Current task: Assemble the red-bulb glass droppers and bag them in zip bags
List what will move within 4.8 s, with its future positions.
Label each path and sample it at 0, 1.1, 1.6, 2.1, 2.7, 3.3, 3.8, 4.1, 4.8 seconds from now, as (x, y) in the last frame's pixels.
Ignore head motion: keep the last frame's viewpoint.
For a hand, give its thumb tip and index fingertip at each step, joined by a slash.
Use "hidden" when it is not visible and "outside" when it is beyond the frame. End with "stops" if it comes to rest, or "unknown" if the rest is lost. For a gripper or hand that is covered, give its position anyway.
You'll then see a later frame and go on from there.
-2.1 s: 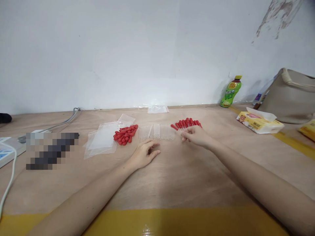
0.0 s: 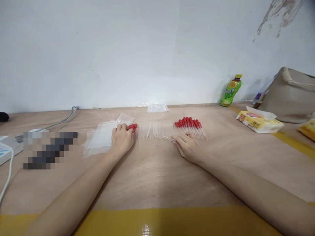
red rubber bulb: hidden (150, 138) (155, 139) (157, 142) (156, 142) (158, 149) (156, 145) (157, 147) (156, 150)
clear glass dropper tube: (168, 138) (170, 140) (168, 141) (166, 143) (166, 144) (166, 148) (167, 144) (167, 147) (166, 149)
left hand: (134, 132)/(133, 133) (151, 139)/(153, 140) (155, 141)/(158, 140) (158, 143)/(159, 144) (158, 144)/(158, 144) (160, 150)/(162, 151) (160, 147)/(161, 145) (162, 149)/(161, 150) (162, 152)/(163, 150)
right hand: (176, 142)/(172, 139) (177, 142)/(175, 143) (175, 143)/(175, 144) (173, 145)/(172, 145) (172, 146)/(171, 145) (171, 148)/(170, 149) (172, 146)/(172, 147) (172, 147)/(172, 149) (169, 148)/(171, 153)

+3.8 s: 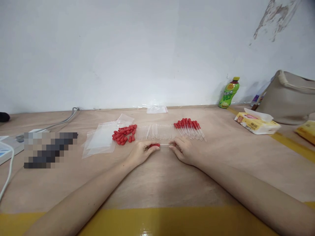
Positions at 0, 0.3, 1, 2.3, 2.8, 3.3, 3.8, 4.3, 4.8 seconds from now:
red rubber bulb: (155, 146) (156, 147) (155, 150) (181, 123) hidden hidden hidden hidden hidden
clear glass dropper tube: hidden hidden hidden hidden hidden hidden (172, 137) (168, 144) (166, 146)
left hand: (159, 148)/(160, 145) (161, 149)/(160, 150) (161, 152)/(162, 151) (157, 150)/(159, 147) (157, 149)/(158, 147) (134, 137)/(133, 136) (137, 137)/(139, 134) (158, 147)/(159, 148) (161, 147)/(161, 147)
right hand: (171, 146)/(170, 147) (171, 147)/(171, 150) (167, 148)/(170, 154) (185, 127)/(187, 131) (174, 130)/(177, 132) (173, 130)/(175, 133) (177, 143)/(174, 140) (173, 146)/(170, 146) (171, 148)/(167, 147)

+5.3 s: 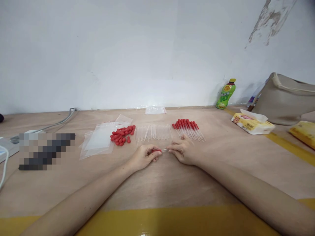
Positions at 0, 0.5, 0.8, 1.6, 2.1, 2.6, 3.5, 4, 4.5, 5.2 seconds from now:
red rubber bulb: (157, 150) (156, 150) (155, 152) (167, 134) (179, 122) hidden hidden hidden hidden hidden
clear glass dropper tube: (165, 150) (166, 149) (164, 151) (174, 138) hidden hidden hidden hidden hidden hidden
clear glass dropper tube: hidden hidden hidden hidden hidden hidden (171, 135) (166, 141) (165, 145) (164, 148)
left hand: (161, 153)/(162, 154) (161, 152)/(160, 152) (160, 154)/(160, 152) (157, 151)/(157, 144) (157, 151)/(158, 147) (157, 151)/(158, 147) (130, 137)/(131, 137) (129, 137)/(128, 139) (156, 150)/(157, 148) (158, 148)/(159, 149)
right hand: (170, 150)/(166, 151) (171, 149)/(171, 151) (168, 150)/(168, 153) (177, 139)/(176, 141) (178, 126)/(180, 127) (174, 128)/(176, 130) (176, 141)/(171, 137) (175, 144)/(171, 143) (173, 146)/(168, 144) (170, 149)/(166, 151)

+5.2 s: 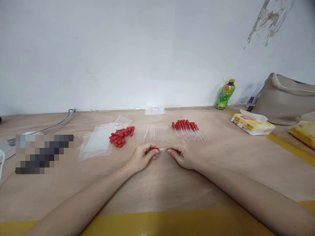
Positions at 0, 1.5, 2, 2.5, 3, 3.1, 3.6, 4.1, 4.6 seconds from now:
red rubber bulb: (155, 149) (154, 152) (177, 120) hidden hidden hidden hidden hidden hidden
clear glass dropper tube: (163, 149) (164, 152) (181, 126) hidden hidden hidden hidden hidden hidden
clear glass dropper tube: hidden hidden hidden hidden hidden hidden (169, 126) (165, 146) (164, 150)
left hand: (158, 150)/(159, 150) (159, 154)/(161, 153) (158, 153)/(159, 149) (159, 154)/(160, 150) (136, 138)/(135, 137) (135, 138)/(133, 136) (135, 138)/(135, 133) (157, 149)/(157, 149) (158, 150)/(159, 152)
right hand: (169, 150)/(165, 152) (167, 152)/(166, 154) (182, 127)/(182, 133) (177, 128)/(181, 132) (169, 130)/(171, 131) (169, 130)/(171, 131) (173, 130)/(172, 130) (172, 149)/(170, 149) (169, 153)/(168, 154)

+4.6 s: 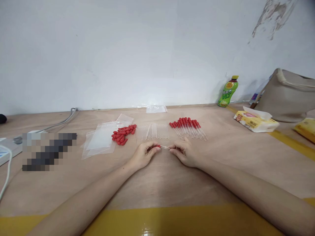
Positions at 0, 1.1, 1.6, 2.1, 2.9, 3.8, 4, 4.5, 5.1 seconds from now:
red rubber bulb: (157, 146) (157, 151) (156, 150) (176, 119) hidden hidden hidden hidden hidden
clear glass dropper tube: (166, 147) (166, 150) (164, 150) (180, 125) hidden hidden hidden hidden hidden
red rubber bulb: hidden hidden hidden hidden hidden (121, 132) (121, 132) (128, 129) (156, 140)
left hand: (160, 148)/(161, 149) (162, 152)/(162, 152) (161, 152)/(162, 151) (159, 151)/(159, 144) (158, 151)/(159, 147) (125, 132)/(124, 132) (127, 132)/(123, 133) (134, 129)/(134, 126) (159, 144)/(153, 143)
right hand: (171, 151)/(169, 152) (171, 149)/(170, 152) (169, 150)/(169, 154) (181, 125)/(184, 131) (172, 127)/(175, 130) (175, 138)/(175, 139) (177, 141)/(177, 142) (178, 141)/(173, 138) (173, 143)/(169, 143)

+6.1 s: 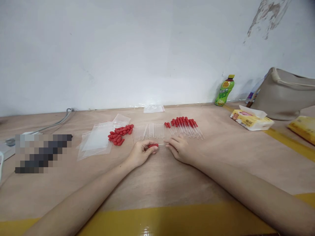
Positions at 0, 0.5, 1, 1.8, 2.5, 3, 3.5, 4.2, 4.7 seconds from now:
red rubber bulb: hidden hidden hidden hidden hidden hidden hidden (136, 133) (154, 149)
clear glass dropper tube: hidden hidden hidden hidden hidden (171, 124) (175, 137) (169, 138) (166, 144)
left hand: (158, 148)/(158, 147) (159, 151)/(159, 150) (158, 151)/(159, 149) (154, 150)/(155, 147) (153, 149)/(154, 147) (120, 141)/(121, 139) (126, 137)/(123, 135) (136, 136)/(137, 134) (157, 150)/(158, 148)
right hand: (169, 145)/(165, 144) (167, 147)/(166, 150) (166, 148)/(167, 150) (171, 126)/(174, 128) (163, 130)/(166, 129) (172, 128)/(174, 131) (178, 139)/(179, 140) (177, 142)/(172, 140) (172, 146)/(171, 146)

